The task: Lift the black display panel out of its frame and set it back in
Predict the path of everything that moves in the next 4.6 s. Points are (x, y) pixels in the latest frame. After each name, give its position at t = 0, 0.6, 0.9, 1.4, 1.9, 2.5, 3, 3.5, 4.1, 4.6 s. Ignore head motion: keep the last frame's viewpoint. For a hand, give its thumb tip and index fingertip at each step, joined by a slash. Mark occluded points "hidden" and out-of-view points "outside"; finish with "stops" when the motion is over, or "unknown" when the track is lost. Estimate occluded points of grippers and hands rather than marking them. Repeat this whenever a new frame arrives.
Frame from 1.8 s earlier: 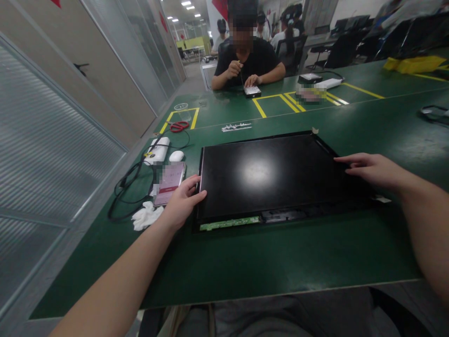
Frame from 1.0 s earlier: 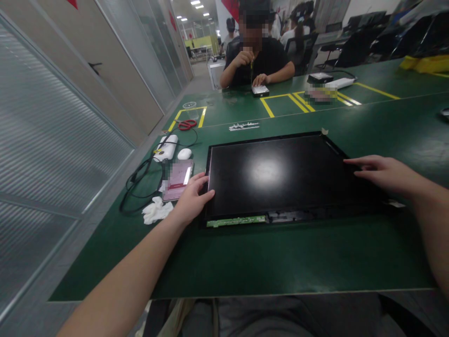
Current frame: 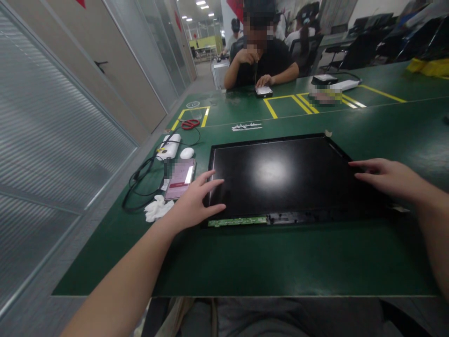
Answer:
left hand: (224, 206)/(224, 182) (221, 216)/(228, 196) (220, 216)/(226, 199) (219, 215)/(226, 200) (218, 215)/(224, 199) (219, 214)/(224, 199) (217, 196)/(220, 182) (206, 193)/(222, 182) (205, 192)/(219, 180) (209, 190)/(214, 177)

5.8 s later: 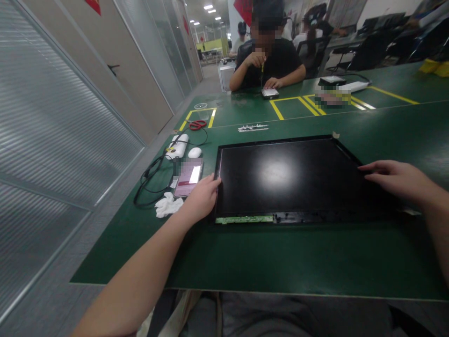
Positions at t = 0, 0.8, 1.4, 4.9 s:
left hand: (214, 188)/(223, 180) (214, 189)/(222, 173) (217, 184)/(214, 172) (232, 191)/(218, 171)

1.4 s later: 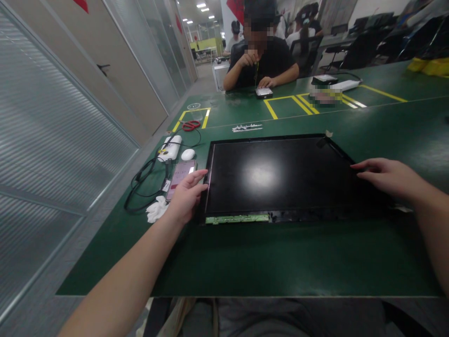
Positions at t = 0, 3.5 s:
left hand: (210, 186)/(207, 174) (225, 194)/(210, 174)

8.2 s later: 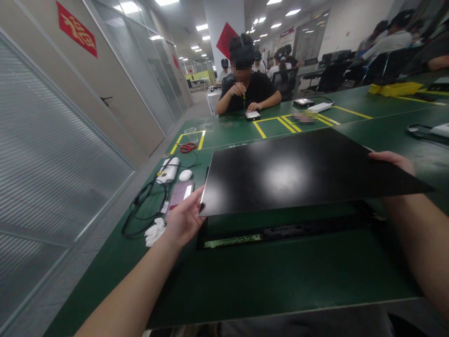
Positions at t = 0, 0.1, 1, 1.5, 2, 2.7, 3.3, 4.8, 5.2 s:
black display panel: (291, 170) (282, 178) (267, 186) (269, 188) (270, 192) (272, 193) stops
left hand: (201, 193)/(210, 186) (203, 198)/(209, 184) (207, 207)/(205, 189) (210, 209)/(206, 193) (212, 209)/(209, 194) (220, 209)/(214, 198) (220, 209)/(214, 193) (216, 211)/(212, 200) (215, 210)/(212, 201)
right hand: (372, 155)/(356, 150) (354, 163)/(336, 155) (349, 164)/(341, 160) (343, 166)/(336, 163) (341, 169)/(335, 165) (340, 183)/(331, 175) (342, 183)/(331, 176) stops

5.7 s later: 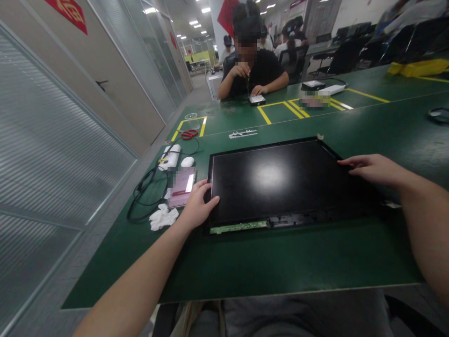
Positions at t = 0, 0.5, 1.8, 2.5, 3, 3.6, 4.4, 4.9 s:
left hand: (217, 197)/(215, 188) (217, 197)/(213, 183) (227, 219)/(240, 202) (226, 218)/(239, 207) (218, 203)/(222, 191) (209, 198)/(214, 188) stops

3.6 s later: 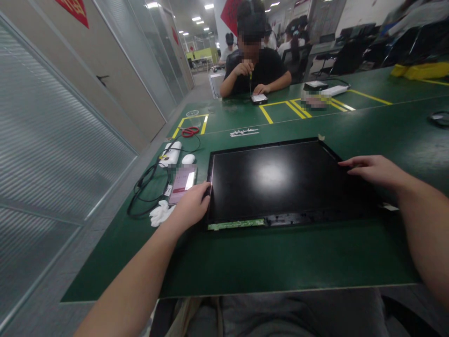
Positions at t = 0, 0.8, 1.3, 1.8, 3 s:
left hand: (209, 195)/(215, 186) (209, 194)/(214, 187) (207, 194)/(213, 187) (207, 192)/(213, 179) (210, 179)/(210, 175)

